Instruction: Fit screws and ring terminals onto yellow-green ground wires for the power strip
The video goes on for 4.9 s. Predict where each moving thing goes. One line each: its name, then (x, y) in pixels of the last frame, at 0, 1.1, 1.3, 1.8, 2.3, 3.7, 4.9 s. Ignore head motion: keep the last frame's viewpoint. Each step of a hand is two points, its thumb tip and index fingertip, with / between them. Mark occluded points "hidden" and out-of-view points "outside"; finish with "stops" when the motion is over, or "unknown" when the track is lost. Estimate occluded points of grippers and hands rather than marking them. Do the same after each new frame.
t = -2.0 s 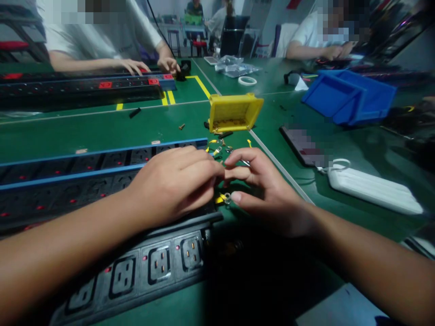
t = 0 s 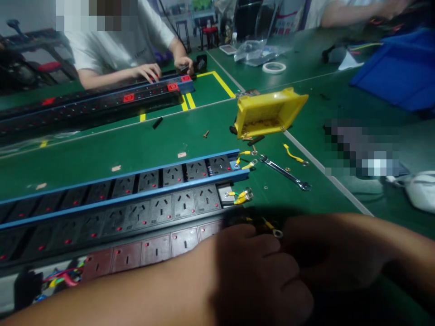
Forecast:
yellow-green ground wires with ring terminals: hidden (295, 302) (283, 281) (285, 279) (278, 268) (284, 267) (285, 270)
left hand: (310, 289)/(284, 295) outside/(216, 282) (216, 319)/(210, 266) (277, 261)/(273, 254) (265, 263)/(265, 265) (272, 271)/(277, 276) (277, 264)/(268, 262)
right hand: (304, 288)/(317, 291) (292, 279)/(303, 280) (280, 262)/(288, 263) (280, 250)/(277, 257) (271, 247)/(282, 251) (277, 251)/(280, 253) (288, 258)/(277, 252)

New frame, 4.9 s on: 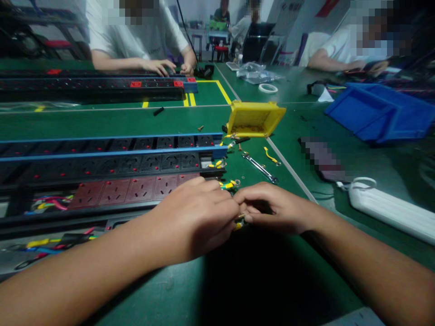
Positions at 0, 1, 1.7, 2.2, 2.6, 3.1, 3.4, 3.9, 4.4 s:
left hand: (234, 221)/(229, 223) (234, 229)/(237, 232) (235, 229)/(235, 233) (235, 226)/(233, 231) (231, 228)/(231, 232) (235, 226)/(233, 229) stops
right hand: (245, 222)/(238, 221) (246, 230)/(248, 230) (245, 229)/(244, 230) (243, 228)/(243, 228) (240, 225)/(241, 228) (238, 224)/(241, 228) (239, 222)/(244, 228) (238, 222)/(243, 229) (242, 225)/(249, 229)

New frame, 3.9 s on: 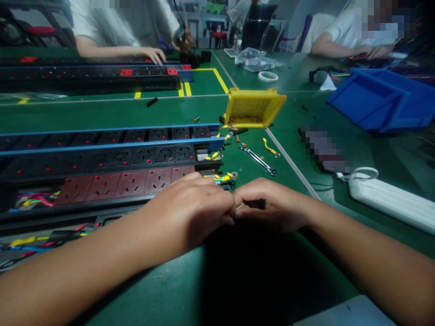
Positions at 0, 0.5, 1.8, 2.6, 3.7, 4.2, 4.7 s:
left hand: (231, 217)/(228, 222) (232, 217)/(228, 220) (231, 220)/(232, 221) (234, 214)/(232, 211) unknown
right hand: (234, 216)/(239, 222) (238, 219)/(245, 223) (230, 218)/(239, 224) (300, 149)/(272, 166) unknown

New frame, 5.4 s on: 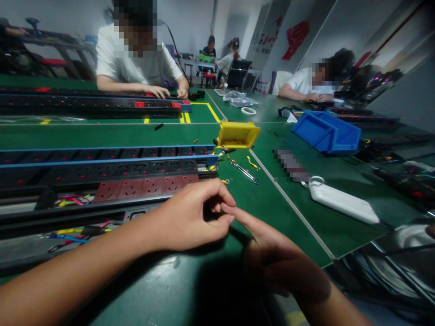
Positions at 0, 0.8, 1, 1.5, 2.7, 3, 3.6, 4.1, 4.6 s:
left hand: (228, 216)/(231, 212) (221, 203)/(227, 200) (216, 196)/(227, 197) (212, 190)/(221, 193) (217, 202)/(225, 206) (217, 201)/(225, 207) (233, 208)/(228, 210) (228, 208)/(224, 212) (225, 206)/(221, 211)
right hand: (256, 284)/(221, 209) (253, 255)/(224, 198) (251, 239)/(223, 200) (245, 170)/(248, 176) (243, 194)/(241, 198) (241, 194)/(249, 200) (244, 214)/(250, 217) (239, 215)/(248, 215) (241, 216)/(250, 216)

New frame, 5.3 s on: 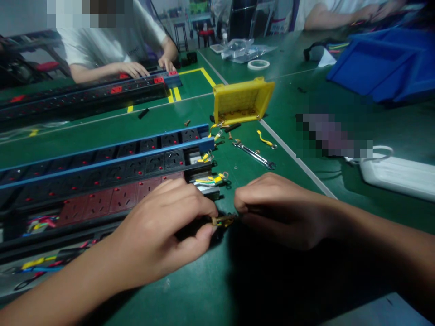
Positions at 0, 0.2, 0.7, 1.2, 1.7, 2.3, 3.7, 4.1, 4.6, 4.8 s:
brass screw: (221, 219) (224, 220) (224, 218) (214, 203) (209, 201) (218, 215) (226, 217) (226, 219) (228, 216) (230, 218)
left hand: (207, 221)/(215, 223) (213, 222)/(223, 221) (214, 222)/(224, 219) (202, 214)/(203, 215) (204, 211)/(200, 217) (210, 220)/(208, 221) (213, 222)/(218, 221) (214, 223)/(221, 220) (219, 222)/(219, 219) (222, 226)/(220, 222)
right hand: (244, 225)/(253, 227) (246, 235)/(251, 240) (245, 231)/(248, 237) (270, 219)/(209, 195) (288, 212)/(209, 191) (245, 226)/(246, 221) (243, 227)/(241, 224) (239, 225)/(236, 226) (234, 221)/(237, 217) (241, 223)/(250, 223)

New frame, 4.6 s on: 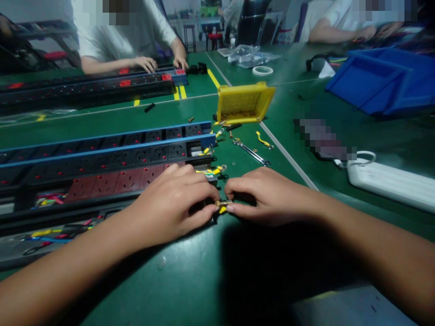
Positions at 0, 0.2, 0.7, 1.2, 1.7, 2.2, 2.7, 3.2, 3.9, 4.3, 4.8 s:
left hand: (214, 206)/(214, 205) (217, 209)/(216, 208) (222, 205)/(227, 207) (210, 210)/(214, 215) (210, 203)/(213, 213) (210, 205)/(213, 212) (210, 205)/(213, 214) (211, 204)/(222, 209) (216, 202)/(225, 205) (221, 204)/(232, 203) (220, 208)/(226, 210)
right hand: (229, 209)/(231, 206) (234, 211)/(242, 211) (233, 211)/(246, 212) (239, 211)/(238, 212) (229, 203)/(231, 204) (226, 203)/(226, 207) (224, 206)/(233, 209) (227, 205)/(230, 206) (225, 205)/(230, 205) (230, 203)/(228, 203) (236, 167)/(221, 172)

